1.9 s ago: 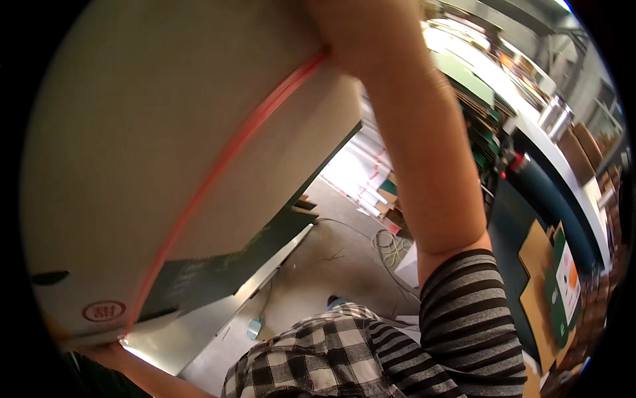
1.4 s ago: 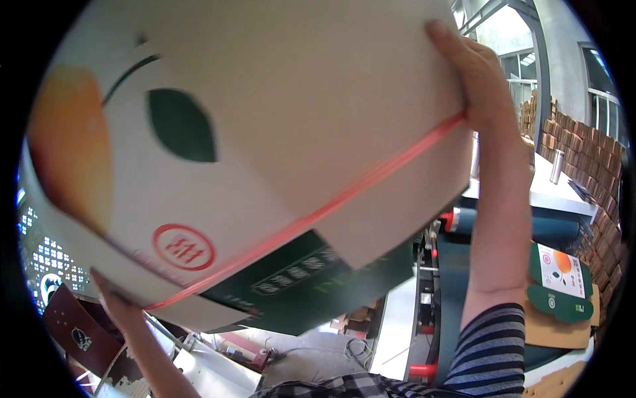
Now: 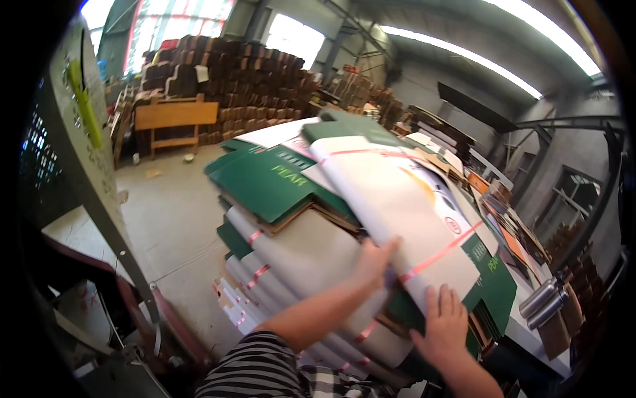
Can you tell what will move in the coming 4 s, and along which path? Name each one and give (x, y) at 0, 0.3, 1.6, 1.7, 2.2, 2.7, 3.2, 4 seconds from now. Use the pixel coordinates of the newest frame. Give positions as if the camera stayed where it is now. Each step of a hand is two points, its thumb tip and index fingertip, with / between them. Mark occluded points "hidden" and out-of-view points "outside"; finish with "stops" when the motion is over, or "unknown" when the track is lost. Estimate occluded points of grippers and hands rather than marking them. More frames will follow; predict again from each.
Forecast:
strapped bundle of flat pear cartons: (412, 204) (445, 217) (431, 190) (423, 190) (424, 176) (424, 171) (435, 179) (437, 168)
left hand: (397, 238)/(389, 237) (363, 214)/(360, 220) (396, 178)/(386, 178) (393, 178)/(384, 180) (395, 172)/(385, 176) (383, 160)/(375, 176) (382, 179)/(374, 160) (395, 335)/(424, 318)
right hand: (415, 337)/(435, 291) (420, 354)/(455, 320) (493, 279)/(503, 266) (488, 277)/(498, 266) (477, 260)/(485, 259) (461, 238)/(470, 242) (444, 238)/(459, 229) (474, 325)/(479, 311)

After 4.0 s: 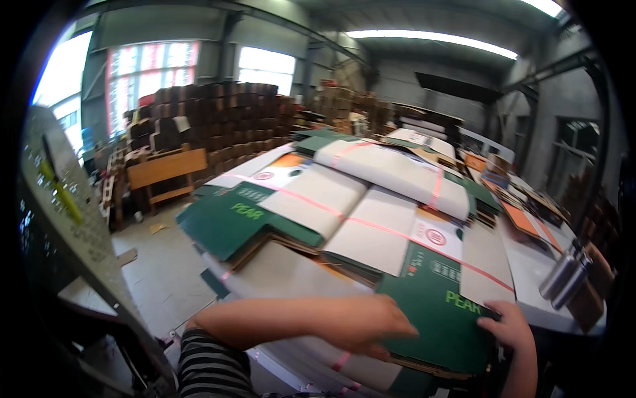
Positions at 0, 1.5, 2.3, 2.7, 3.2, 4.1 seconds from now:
left hand: (381, 353)/(412, 330) outside outside outside outside outside
right hand: (482, 320)/(486, 303) outside unknown

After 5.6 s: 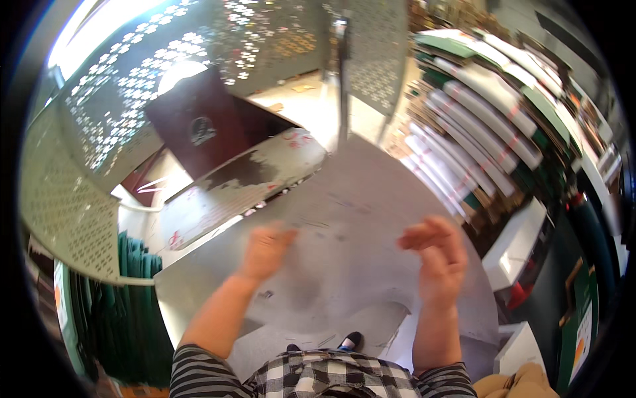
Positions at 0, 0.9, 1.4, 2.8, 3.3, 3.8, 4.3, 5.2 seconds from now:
large white printed paper sheet: (343, 259) (232, 265) (253, 252) (303, 232) (284, 259) (263, 288) (241, 317) hidden
left hand: (288, 241)/(287, 243) (182, 306)/(165, 290) (217, 319)/(202, 303) (293, 282)/(286, 260) (450, 248)/(455, 240) (508, 249)/(510, 249) (531, 290)/(532, 292) (547, 281)/(547, 280)
right hand: (425, 252)/(425, 226) (269, 284)/(271, 263) (268, 277)/(271, 254) (379, 348)/(383, 343) (435, 315)/(439, 310) (455, 327)/(458, 329) (462, 330)/(462, 336) (497, 322)/(502, 331)

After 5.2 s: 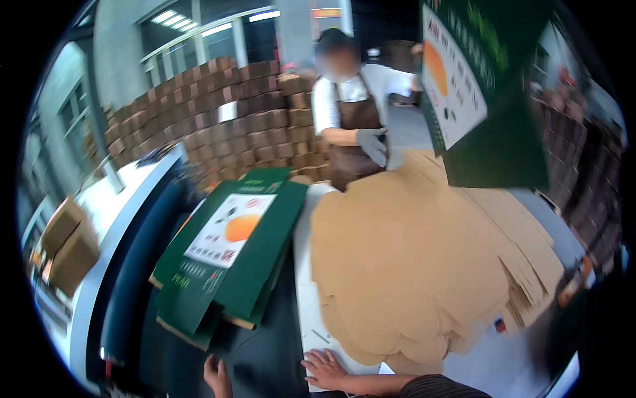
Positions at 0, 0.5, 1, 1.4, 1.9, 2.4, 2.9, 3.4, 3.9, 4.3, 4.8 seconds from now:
loose stack of green pear cartons: (229, 244) (229, 244) (229, 244) (230, 260) (226, 264) (221, 265) (220, 266) (222, 264) (238, 299) (242, 322) (251, 322)
left hand: (219, 356)/(216, 353) (213, 355)/(215, 354) (187, 346)/(200, 350) (186, 332)/(197, 336) (194, 326)/(201, 327) (203, 321)/(201, 318) (213, 323)/(212, 323) (209, 321)/(210, 320) (246, 374)/(246, 371) outside (200, 397)/(199, 390)
right hand: (307, 378)/(305, 362) (331, 375)/(327, 358) (328, 357)/(331, 340) (297, 269)/(302, 280) (279, 269)/(288, 280) (286, 273)/(291, 288) (285, 263)/(288, 280) (283, 275)/(280, 282) (320, 304)/(317, 308) (342, 330)/(341, 327) (358, 318)/(346, 322)

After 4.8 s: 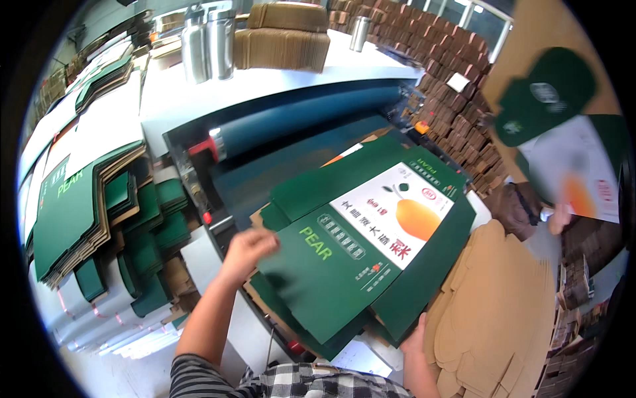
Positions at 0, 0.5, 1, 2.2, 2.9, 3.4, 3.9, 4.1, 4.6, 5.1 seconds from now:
loose stack of green pear cartons: (358, 239) (354, 240) (362, 228) (385, 222) (386, 234) (406, 255) (477, 335) stops
flat green pear carton: (561, 139) (561, 139) (370, 217) (386, 215) (393, 224) (393, 221) (379, 211) (388, 236) (418, 255) (469, 277)
left hand: (273, 254)/(273, 247) (259, 174)/(266, 181) (304, 178)/(290, 171) (374, 248)/(384, 216) (325, 263)/(315, 236) (259, 252)/(251, 241) (310, 306)/(308, 286) (377, 307)/(376, 277) (349, 282)/(347, 271) (333, 299)/(327, 279)
right hand: (421, 315)/(408, 308) (430, 330)/(409, 321) (440, 327)/(423, 318) (402, 302)/(407, 300) (406, 311)/(413, 305) (420, 286)/(414, 281) (430, 274)/(423, 266) (412, 291)/(405, 281) (386, 308)/(381, 299) (407, 309)/(423, 300)

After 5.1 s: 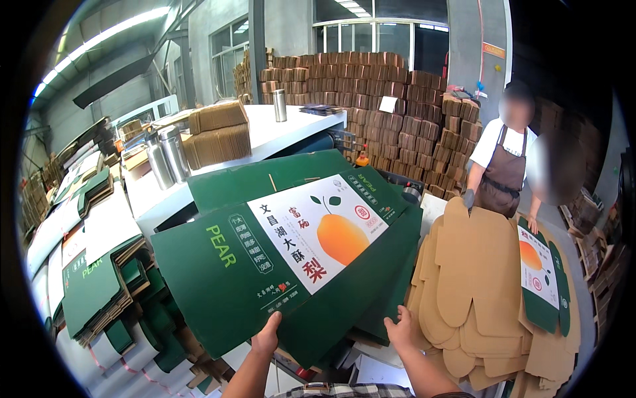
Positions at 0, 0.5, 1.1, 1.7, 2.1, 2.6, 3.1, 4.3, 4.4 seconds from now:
flat green pear carton: (293, 249) (291, 237) (235, 213) (232, 196) (247, 201) (293, 269) (285, 308) hidden hidden
flat green pear carton: (390, 294) (377, 300) (337, 264) (339, 261) (408, 243) (461, 227) (364, 220) (324, 276) (322, 276)
left hand: (280, 316)/(274, 303) (233, 282)/(241, 276) (188, 216)/(195, 212) (169, 203)/(177, 197) (197, 228)/(203, 223) (304, 320)/(305, 313) (331, 327)/(341, 321) (265, 294)/(262, 285) (247, 275)/(243, 269)
right hand: (383, 322)/(398, 308) (382, 316)/(398, 307) (383, 305)/(379, 304) (398, 285)/(395, 282) (481, 206)/(479, 204) (556, 132)/(544, 132) (473, 242)/(467, 234) (388, 313)/(387, 311) (390, 315)/(387, 313)

